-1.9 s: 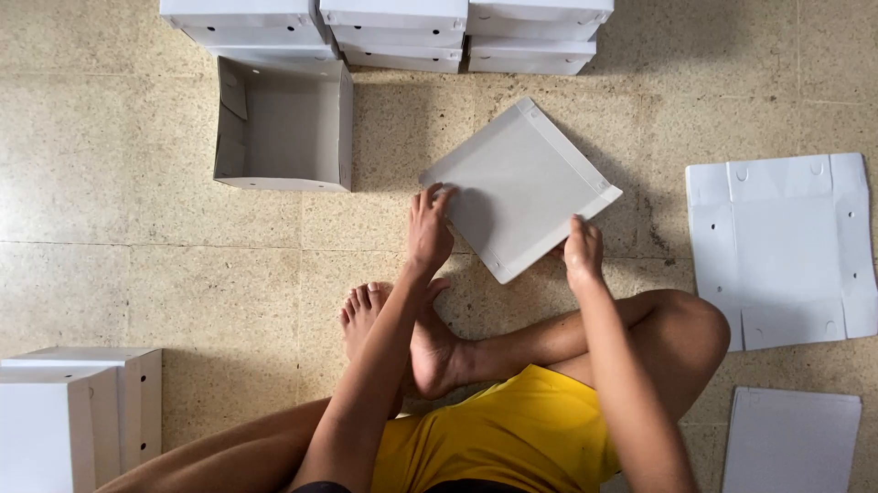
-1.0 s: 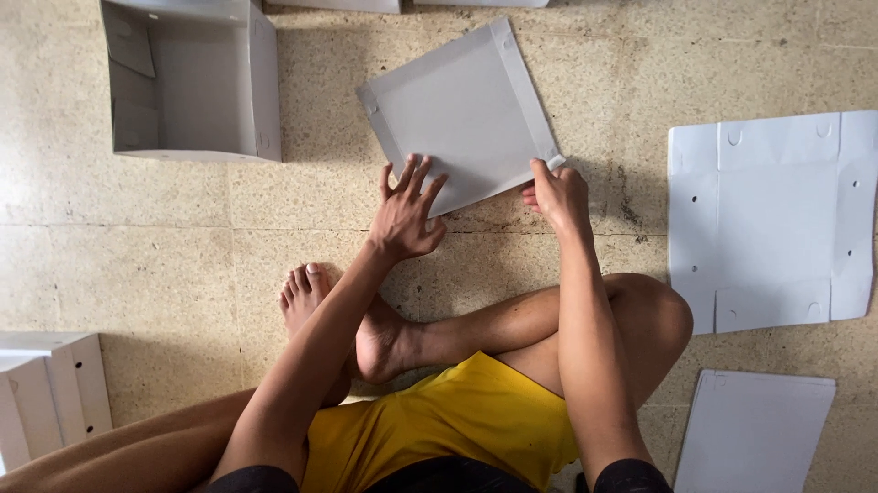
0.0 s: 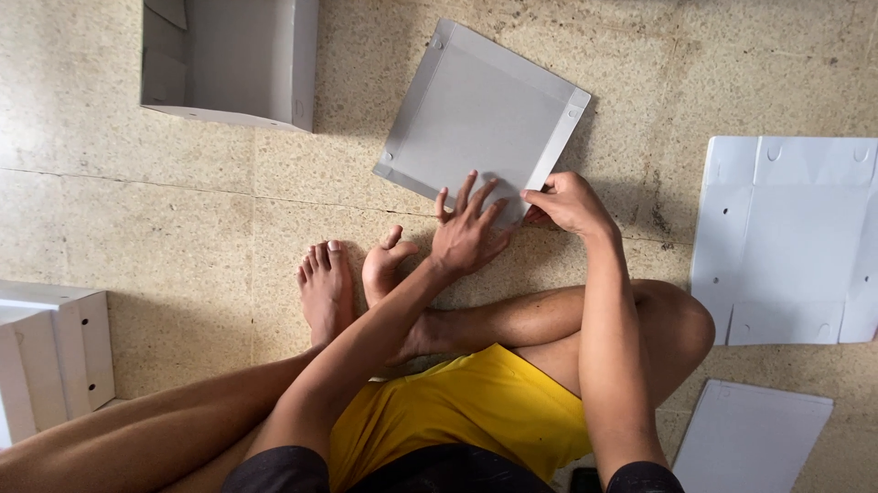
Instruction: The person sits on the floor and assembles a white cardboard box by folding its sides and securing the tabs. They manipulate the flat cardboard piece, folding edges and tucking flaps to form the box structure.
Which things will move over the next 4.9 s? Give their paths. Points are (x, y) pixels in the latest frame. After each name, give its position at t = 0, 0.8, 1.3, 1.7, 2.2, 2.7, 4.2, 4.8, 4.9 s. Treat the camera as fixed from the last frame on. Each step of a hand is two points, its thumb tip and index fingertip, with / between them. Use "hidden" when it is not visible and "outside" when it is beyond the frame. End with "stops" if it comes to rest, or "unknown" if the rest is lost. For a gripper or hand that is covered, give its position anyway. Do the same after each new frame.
white cardboard box lid: (481, 123) (480, 109) (483, 120) (507, 127) (495, 118) (492, 111) (499, 113) stops
left hand: (510, 231)/(506, 204) (442, 211)/(420, 174) (428, 195)/(411, 159) (431, 180)/(424, 157) (423, 179)/(417, 157) (424, 177)/(415, 151) (450, 209)/(420, 150) (440, 181)/(432, 161) (440, 182)/(433, 164)
right hand: (524, 197)/(535, 205) (575, 158)/(586, 176) (554, 187)/(565, 180) (569, 214)/(577, 198) (558, 215)/(580, 184) (557, 195)/(591, 151) (522, 215)/(566, 168) (540, 190)/(575, 162) (541, 189)/(559, 166)

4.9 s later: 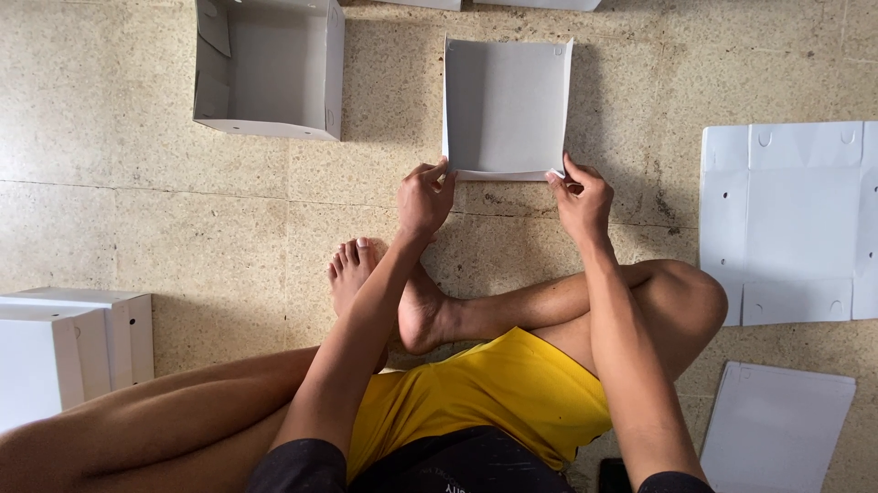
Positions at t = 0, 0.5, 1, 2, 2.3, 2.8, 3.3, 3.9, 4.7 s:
white cardboard box lid: (508, 110) (506, 109) (507, 110) (507, 110) (509, 111) (506, 111) (505, 115) (488, 99) (481, 105)
left hand: (455, 176)/(448, 160) (455, 177)/(447, 158) (458, 178)/(449, 163) (459, 185)/(454, 166) (459, 183)/(455, 166) (458, 184)/(454, 164) (503, 216)/(491, 210) (533, 190)/(527, 175) (531, 186)/(524, 175)
right hand: (548, 177)/(564, 155) (548, 177)/(564, 153) (550, 176)/(564, 152) (548, 181)/(566, 153) (549, 179)/(561, 158) (555, 180)/(562, 165) (554, 167)/(606, 142) (536, 170)/(531, 154) (531, 179)/(531, 179)

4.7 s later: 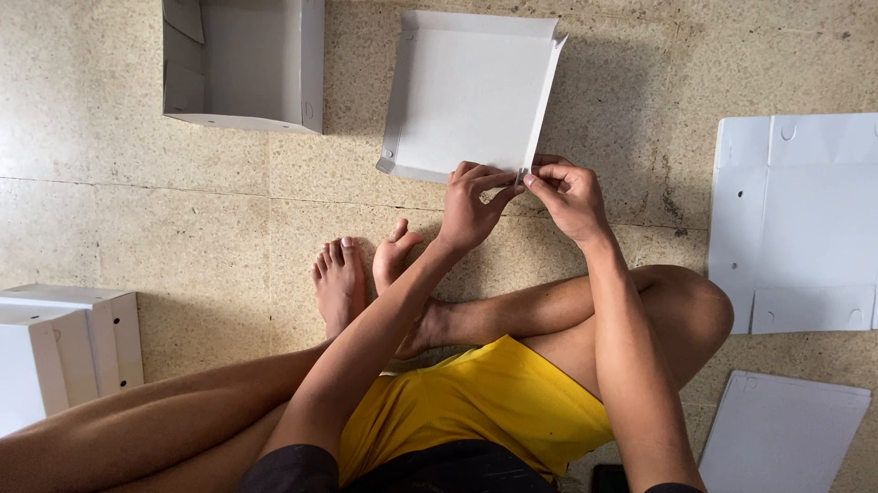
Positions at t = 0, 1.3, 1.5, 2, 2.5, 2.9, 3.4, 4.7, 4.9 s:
white cardboard box lid: (471, 100) (471, 99) (472, 100) (470, 99) (457, 99) (456, 104) (480, 113) (499, 126) (504, 118)
left hand: (525, 190)/(517, 178) (518, 185)/(521, 179) (520, 184)/(520, 180) (517, 185)/(520, 180) (515, 183)/(514, 176) (514, 183)/(518, 169) (516, 199)/(527, 193) (483, 206)/(486, 196) (496, 199)/(484, 202)
right hand: (525, 181)/(525, 182) (526, 180)/(530, 182) (522, 181)/(529, 181) (523, 184)/(533, 183) (519, 188)/(518, 179) (517, 190)/(517, 176) (532, 179)/(550, 133) (590, 143)/(601, 132) (600, 138)/(610, 132)

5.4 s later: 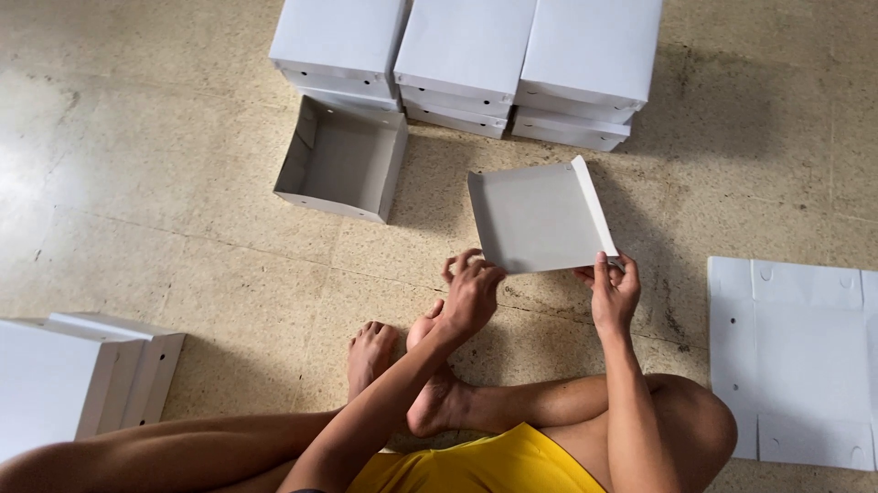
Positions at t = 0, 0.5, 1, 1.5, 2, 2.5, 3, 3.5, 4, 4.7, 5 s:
white cardboard box lid: (540, 218) (531, 209) (534, 207) (541, 209) (541, 213) (559, 220) (524, 223) (518, 219) (517, 219) (516, 224) (514, 226)
left hand: (504, 275)/(505, 275) (482, 259)/(471, 241) (480, 254)/(472, 246) (492, 262)/(482, 253) (498, 271)/(492, 267) (547, 270)/(519, 275) (602, 268)/(601, 254) (590, 254)/(593, 250) (591, 253)/(594, 249) (585, 253)/(591, 253) (580, 250)/(586, 252)
right hand: (606, 257)/(614, 253) (584, 265)/(592, 247) (584, 261)/(594, 249) (594, 258)/(609, 246) (599, 259)/(607, 242) (618, 255)/(637, 239) (579, 265)/(616, 233) (590, 266)/(612, 238) (590, 262)/(593, 255) (592, 262)/(591, 262) (588, 263)/(588, 265)

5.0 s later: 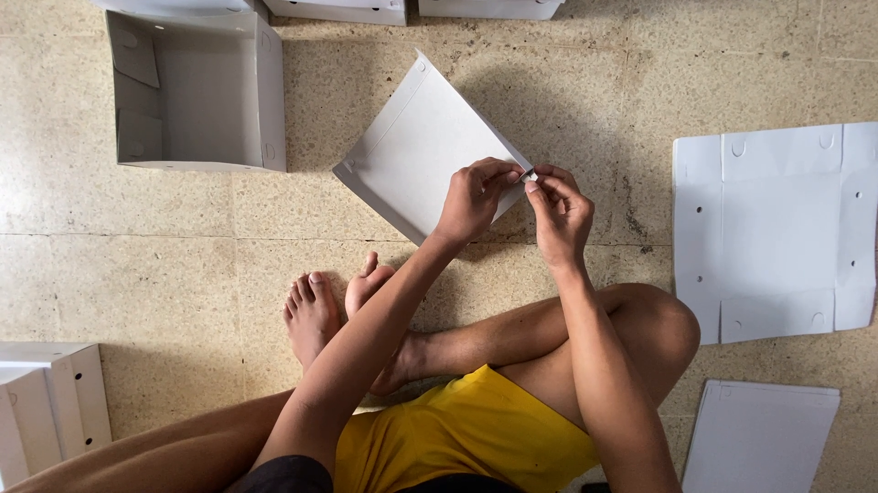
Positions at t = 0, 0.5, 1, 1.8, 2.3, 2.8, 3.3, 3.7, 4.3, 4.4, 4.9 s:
white cardboard box lid: (432, 152) (431, 153) (428, 155) (430, 158) (426, 147) (449, 133) (461, 125) (460, 124) (457, 121) (459, 126) (464, 122)
left hand: (516, 169)/(524, 170) (519, 177)/(521, 173) (515, 174)/(520, 172) (520, 178)/(520, 171) (501, 197)/(512, 194) (480, 236)/(478, 196) (408, 207)/(397, 199) (410, 200)/(400, 201) (401, 196)/(386, 182) (402, 198)/(395, 184) (409, 201)/(389, 169)
right hand: (528, 184)/(528, 185) (525, 185)/(526, 183) (521, 185)/(524, 179) (519, 186)/(527, 177) (511, 199)/(511, 184) (513, 207)/(513, 203) (515, 205)/(517, 204) (516, 205)/(516, 201) (499, 208)/(514, 180) (501, 207)/(511, 185) (500, 211)/(523, 175)

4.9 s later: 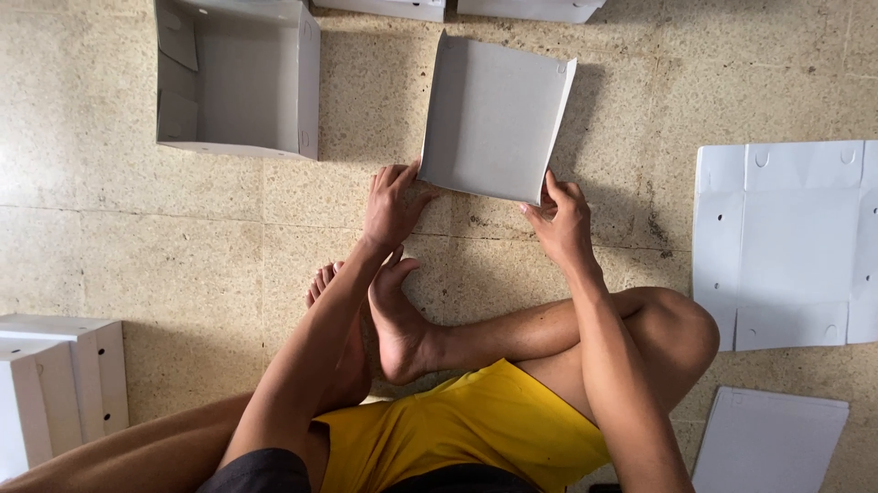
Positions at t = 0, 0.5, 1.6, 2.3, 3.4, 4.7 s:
white cardboard box lid: (495, 119) (495, 122) (493, 126) (470, 131) (476, 144) (486, 137)
left hand: (436, 195)/(419, 162) (439, 197)/(416, 148) (441, 187)/(409, 137) (423, 207)/(422, 142) (485, 223)/(496, 220) (482, 236)/(511, 209)
right hand: (524, 209)/(549, 174) (522, 213)/(560, 168) (542, 184)/(549, 179) (542, 185)/(566, 162) (510, 229)/(507, 222) (546, 195)/(553, 201)

